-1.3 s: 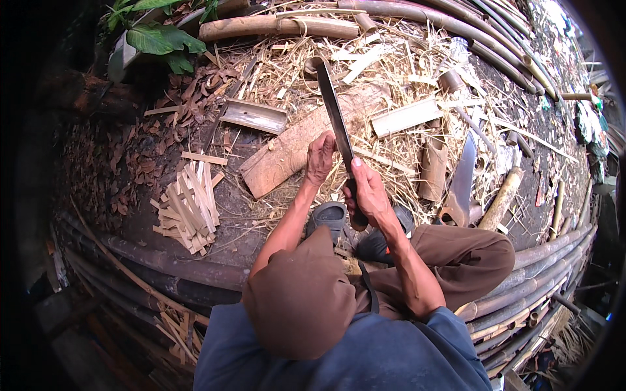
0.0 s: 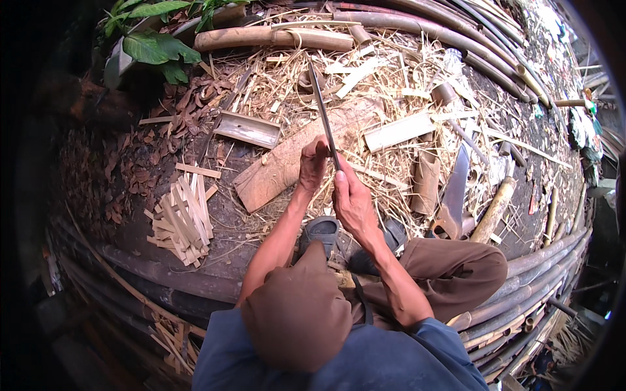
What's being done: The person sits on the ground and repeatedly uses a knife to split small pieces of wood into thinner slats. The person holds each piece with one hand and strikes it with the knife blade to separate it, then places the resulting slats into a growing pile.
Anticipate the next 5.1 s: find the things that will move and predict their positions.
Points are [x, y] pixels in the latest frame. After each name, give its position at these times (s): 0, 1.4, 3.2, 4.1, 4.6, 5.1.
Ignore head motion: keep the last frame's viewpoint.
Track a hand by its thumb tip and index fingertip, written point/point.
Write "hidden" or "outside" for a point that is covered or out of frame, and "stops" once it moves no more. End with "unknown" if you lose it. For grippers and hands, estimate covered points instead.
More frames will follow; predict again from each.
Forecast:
black-handled machete: [326, 122] [321, 145] [375, 185] [332, 175] [338, 165] [347, 160]
short bamboo slat: [324, 149] [329, 158] [317, 161] [311, 130] [331, 144] [352, 124]
left hand: [324, 144]/[331, 155] [318, 142]/[325, 137] [324, 148]/[323, 149] [308, 124]/[300, 91] [344, 130]/[339, 123] [361, 129]/[353, 123]
right hand: [340, 173]/[337, 156] [339, 180]/[341, 168] [404, 213]/[405, 202] [347, 210]/[348, 200] [343, 188]/[344, 196] [351, 184]/[353, 191]

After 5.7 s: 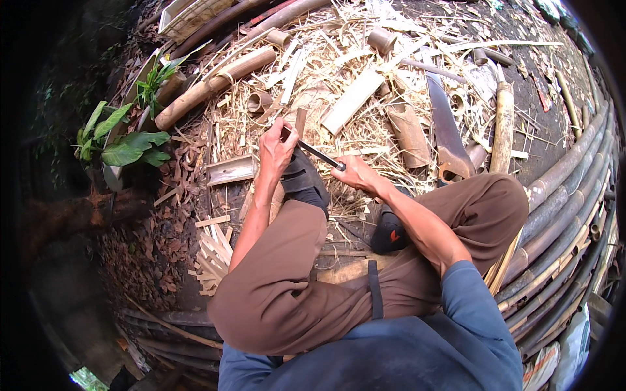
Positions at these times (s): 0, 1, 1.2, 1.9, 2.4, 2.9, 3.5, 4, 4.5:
black-handled machete: [315, 152] [317, 163] [318, 163] [316, 168] [300, 176] [298, 156] [286, 192] [287, 192] [300, 187]
short bamboo slat: [298, 125] [294, 123] [298, 119] [296, 125] [277, 151] [258, 177] [263, 190] [262, 187] [264, 184]
left hand: [295, 131]/[288, 132] [300, 128]/[288, 118] [305, 124]/[299, 117] [306, 124]/[301, 127] [274, 136]/[270, 141] [233, 172]/[236, 162] [240, 193]/[253, 194] [237, 190]/[252, 189] [250, 184]/[255, 183]
right hand: [335, 168]/[343, 168] [326, 177]/[333, 174] [328, 178]/[336, 169] [337, 181]/[341, 176] [338, 175]/[339, 172] [325, 180]/[337, 172] [308, 208]/[318, 208] [312, 205]/[322, 207] [330, 196]/[336, 197]

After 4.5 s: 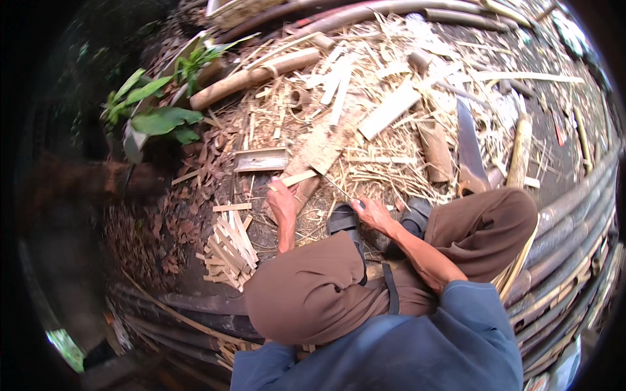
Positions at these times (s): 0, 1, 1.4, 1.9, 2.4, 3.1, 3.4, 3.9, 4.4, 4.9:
black-handled machete: [335, 186] [336, 187] [333, 192] [344, 209] [344, 209] [344, 209] [344, 209] [331, 194] [337, 143] [287, 149]
long pale bamboo slat: [340, 96] [340, 96] [334, 108] [346, 196] [268, 202] hidden hidden hidden hidden hidden
half-round bamboo section: [389, 110] [389, 110] [389, 110] [389, 110] [389, 110] [391, 99] [316, 150] [258, 177] [303, 152] [308, 160]
left hand: [282, 176]/[286, 177] [340, 127]/[331, 121] [318, 139]/[323, 135] [335, 210]/[337, 225] [265, 230]/[269, 231] [282, 199]/[278, 191] [306, 128]/[321, 123] [234, 167]/[240, 161] [312, 149]/[305, 144] [324, 153]/[322, 150]
right hand: [355, 202]/[360, 204] [360, 206]/[367, 211] [361, 200]/[369, 199] [373, 128]/[358, 148] [373, 159]/[368, 166] [401, 104]/[401, 101] [335, 136]/[329, 139] [368, 210]/[368, 194] [372, 184]/[374, 170] [334, 173]/[337, 170]

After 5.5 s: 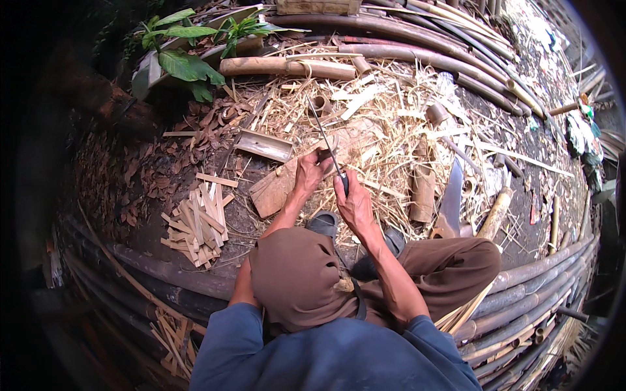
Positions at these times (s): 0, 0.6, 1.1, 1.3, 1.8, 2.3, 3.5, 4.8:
black-handled machete: [328, 145] [320, 135] [352, 140] [400, 168] [316, 168] [300, 186] [319, 140] [395, 142]
half-round bamboo section: [324, 158] [320, 157] [348, 151] [376, 158] stops
dark-skinned bamboo strip: hidden hidden hidden [326, 150] [296, 172] [296, 180] [270, 181] [279, 182]
left hand: [332, 159]/[329, 156] [322, 169]/[312, 153] [335, 165]/[333, 163] [330, 154]/[327, 150] [296, 192]/[297, 193] [293, 207]/[293, 203] [301, 186]/[299, 172] [275, 211]/[280, 198]
right hand: [338, 179]/[344, 177] [333, 173]/[340, 176] [363, 170]/[372, 171] [390, 169]/[398, 170] [345, 196]/[351, 182] [340, 192]/[344, 185] [317, 181]/[321, 193] [391, 177]/[396, 176]

